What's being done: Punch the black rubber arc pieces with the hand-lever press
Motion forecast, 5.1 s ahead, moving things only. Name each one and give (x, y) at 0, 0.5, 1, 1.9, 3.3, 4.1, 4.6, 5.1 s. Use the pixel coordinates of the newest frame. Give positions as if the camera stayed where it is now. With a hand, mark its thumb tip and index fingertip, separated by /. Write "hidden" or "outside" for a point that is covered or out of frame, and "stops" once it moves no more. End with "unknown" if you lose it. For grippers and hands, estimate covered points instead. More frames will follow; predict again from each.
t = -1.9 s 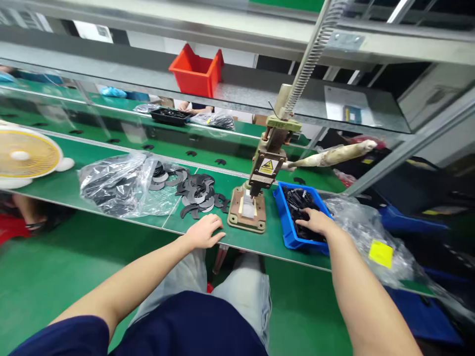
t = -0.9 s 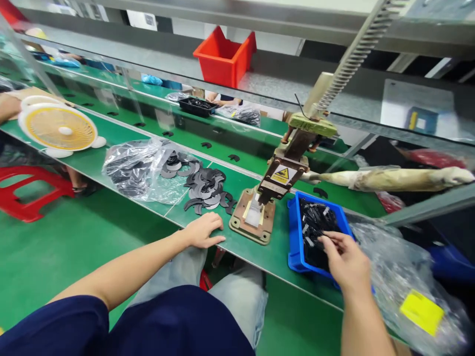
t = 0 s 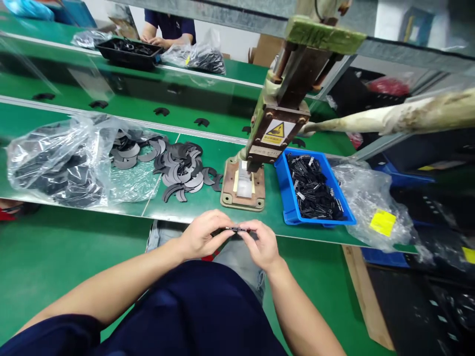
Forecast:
tape-wrapped press lever: (397, 117) (454, 106) (330, 176) (312, 181) (316, 183) (316, 181) (311, 177) (309, 176)
small black clip piece: (236, 228) (237, 175) (247, 178) stops
black rubber arc piece: hidden hidden hidden (214, 179) (237, 173) (241, 176) stops
left hand: (229, 235)/(235, 230) (232, 176)/(235, 175) (239, 178)/(244, 180) (216, 188)/(219, 175) (244, 169)/(234, 174) (248, 174)/(245, 175) (215, 204)/(217, 202) (166, 185)/(159, 176)
right hand: (238, 234)/(238, 230) (440, 134)/outside (330, 205)/(328, 221) (311, 214)/(306, 224) (313, 216)/(305, 225) (314, 217)/(306, 225) (314, 216)/(306, 223) (311, 220)/(309, 222)

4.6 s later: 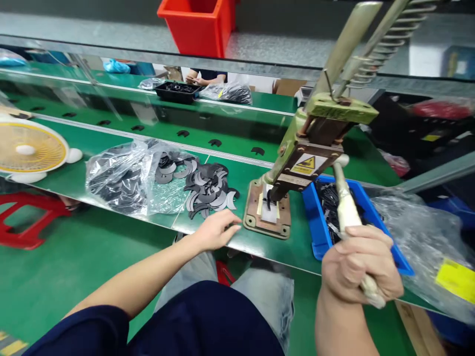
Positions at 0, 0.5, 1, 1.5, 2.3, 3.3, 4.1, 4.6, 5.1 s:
tape-wrapped press lever: (349, 216) (346, 214) (351, 218) (352, 218) (351, 216) (349, 217) (350, 214) outside outside
small black clip piece: (269, 200) (269, 200) (269, 200) (269, 200) (269, 200) (269, 200) (269, 200) (261, 205) (258, 225)
black rubber arc piece: (269, 199) (269, 199) (269, 199) (269, 199) (269, 199) (269, 199) (269, 199) (262, 207) (260, 232)
black rubber arc piece: hidden (188, 199) (208, 190) (260, 201) (258, 197) (260, 199) (260, 199) (251, 206) (247, 227)
left hand: (239, 227)/(241, 225) (194, 202)/(189, 193) (213, 190)/(205, 198) (266, 195)/(261, 200) (266, 196)/(256, 199) (268, 199)/(264, 199) (266, 198)/(262, 201) (261, 203)/(250, 209) (258, 228)/(244, 233)
right hand: (356, 260)/(344, 266) (351, 264)/(348, 266) (357, 259)/(345, 266) (354, 259)/(344, 268) (359, 261)/(346, 266) (357, 263)/(350, 269) (365, 259)/(352, 268) (329, 214)/(346, 204) (254, 230)/(255, 231)

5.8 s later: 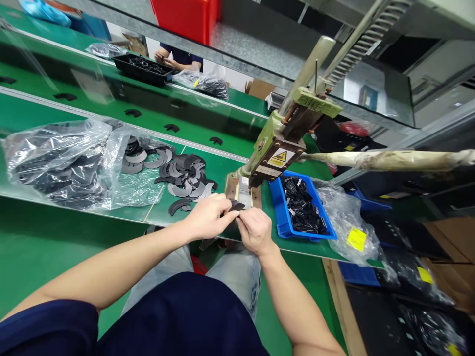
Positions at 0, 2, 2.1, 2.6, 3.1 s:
left hand: (238, 211)/(222, 218) (217, 222)/(218, 221) stops
right hand: (236, 220)/(234, 220) (312, 179)/(316, 176) (296, 201)/(301, 196) (299, 207)/(299, 204) unknown

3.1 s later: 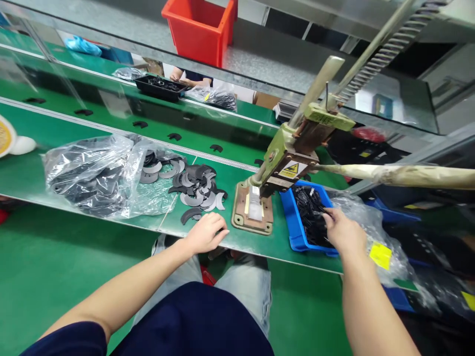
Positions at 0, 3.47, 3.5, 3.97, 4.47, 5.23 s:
tape-wrapped press lever: (397, 175) hidden hidden (381, 198) (322, 209) (317, 208)
small black clip piece: hidden (244, 194) (247, 195) (254, 200) stops
left hand: (226, 231)/(224, 231) (240, 194)/(244, 193) (241, 194)/(244, 194) (249, 201)/(251, 201) (249, 205)/(254, 202) (195, 217)/(193, 208)

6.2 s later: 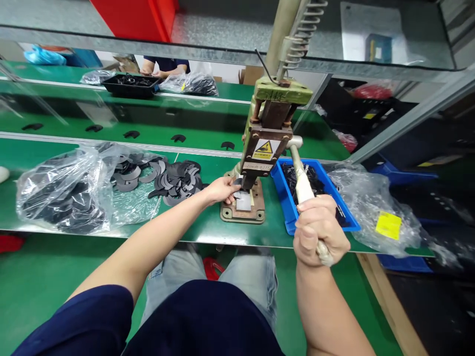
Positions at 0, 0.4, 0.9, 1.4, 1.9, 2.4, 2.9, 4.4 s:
tape-wrapped press lever: (304, 191) (303, 190) (301, 189) (301, 188) (303, 189) (303, 192) (303, 191) (390, 126)
small black clip piece: (244, 191) (244, 191) (244, 191) (244, 191) (244, 191) (244, 191) (244, 191) (246, 217)
black rubber arc piece: (237, 187) (238, 188) (241, 189) (241, 189) (241, 189) (241, 189) (241, 189) (243, 223)
black rubber arc piece: hidden hidden hidden (178, 194) (193, 193) (229, 188) (234, 185) (226, 222)
left hand: (244, 187)/(236, 189) (243, 189)/(241, 189) (189, 214)/(192, 208) (177, 197)/(183, 193) (195, 192)/(198, 192) (236, 185)/(227, 189) (240, 187)/(230, 187) (235, 221)/(220, 222)
right hand: (301, 227)/(303, 237) (302, 226)/(303, 238) (301, 225)/(303, 234) (299, 226)/(302, 234) (302, 224)/(303, 236) (304, 224)/(304, 237) (304, 225)/(303, 237) (233, 224)/(234, 224)

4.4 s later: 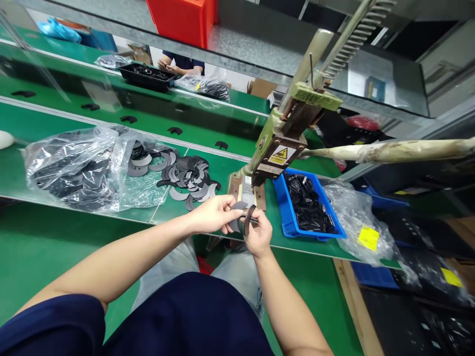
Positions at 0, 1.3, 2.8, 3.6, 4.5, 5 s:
small black clip piece: hidden hidden hidden (309, 198) (232, 226) (230, 196)
left hand: (249, 212)/(232, 213) (249, 213)/(237, 212) (223, 229)/(225, 229) (223, 227)/(219, 225) (226, 230)/(232, 223) (228, 197)/(229, 196)
right hand: (241, 217)/(242, 217) (250, 226)/(246, 223) (317, 159)/(319, 158) (307, 194)/(310, 199) (239, 230)/(234, 221) (299, 199)/(300, 198)

